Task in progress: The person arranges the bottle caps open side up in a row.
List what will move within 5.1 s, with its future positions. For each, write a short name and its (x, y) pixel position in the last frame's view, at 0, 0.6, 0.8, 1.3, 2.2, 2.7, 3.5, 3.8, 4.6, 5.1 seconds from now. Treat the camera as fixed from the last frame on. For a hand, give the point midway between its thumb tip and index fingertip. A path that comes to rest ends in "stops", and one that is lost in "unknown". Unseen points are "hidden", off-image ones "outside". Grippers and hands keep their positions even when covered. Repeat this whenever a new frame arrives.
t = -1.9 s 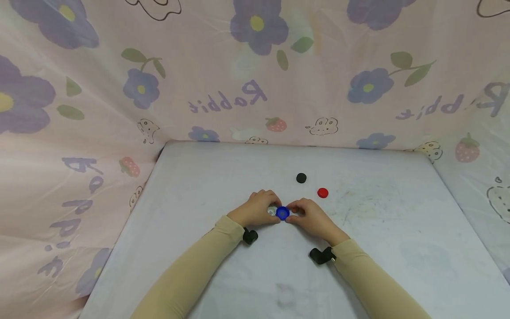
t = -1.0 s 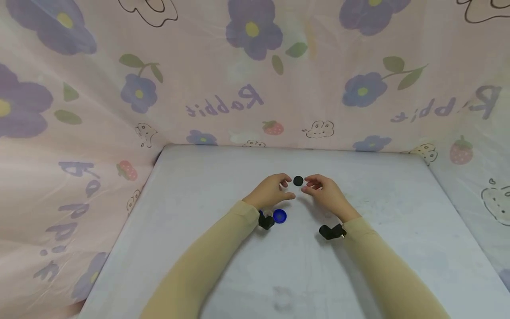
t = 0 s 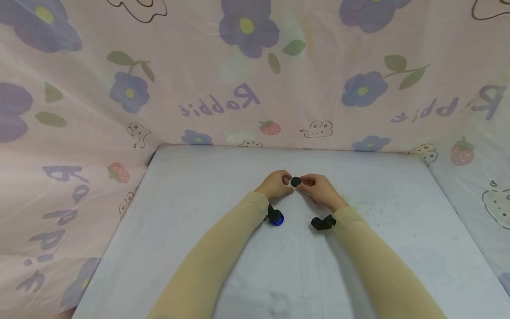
black bottle cap: (296, 182) (293, 182) (293, 181) (287, 194) (286, 196) (287, 195) (287, 194) (287, 195) (289, 197) (291, 206)
left hand: (295, 185) (296, 185) (295, 185) (290, 196) (289, 198) (289, 198) (287, 196) (287, 195) (289, 197) (292, 208)
right hand: (302, 183) (299, 183) (299, 182) (294, 195) (293, 197) (292, 198) (293, 195) (293, 196) (294, 199) (296, 210)

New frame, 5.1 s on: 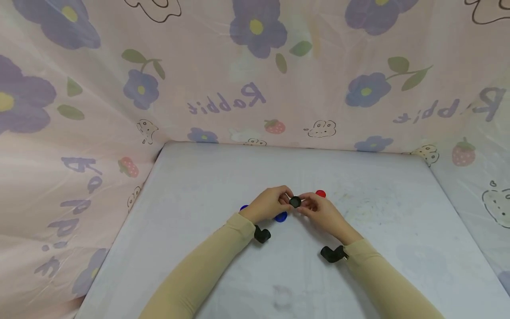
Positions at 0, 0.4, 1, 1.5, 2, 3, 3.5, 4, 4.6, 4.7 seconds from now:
black bottle cap: (295, 202) (295, 211) (294, 215) stops
left hand: (296, 205) (296, 214) (294, 220) (293, 220) (296, 219) (321, 198) (319, 199) (316, 200) stops
right hand: (300, 206) (298, 216) (298, 219) (296, 219) (300, 218) (329, 198) (326, 198) (321, 201) stops

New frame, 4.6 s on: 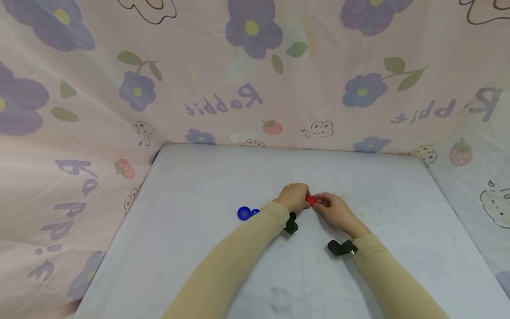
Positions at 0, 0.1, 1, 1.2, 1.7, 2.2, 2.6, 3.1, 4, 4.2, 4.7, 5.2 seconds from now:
red bottle cap: (311, 200) (311, 200) (310, 199) (308, 196) (302, 193) (299, 196) (298, 195) (298, 194) (298, 197) (299, 201) (302, 210) (301, 217)
left hand: (312, 203) (312, 203) (312, 198) (310, 196) (303, 195) (299, 198) (297, 198) (300, 198) (299, 197) (300, 200) (303, 216) (300, 222)
right hand: (317, 202) (317, 202) (315, 200) (312, 198) (307, 196) (304, 197) (303, 197) (305, 196) (303, 200) (303, 203) (309, 213) (307, 221)

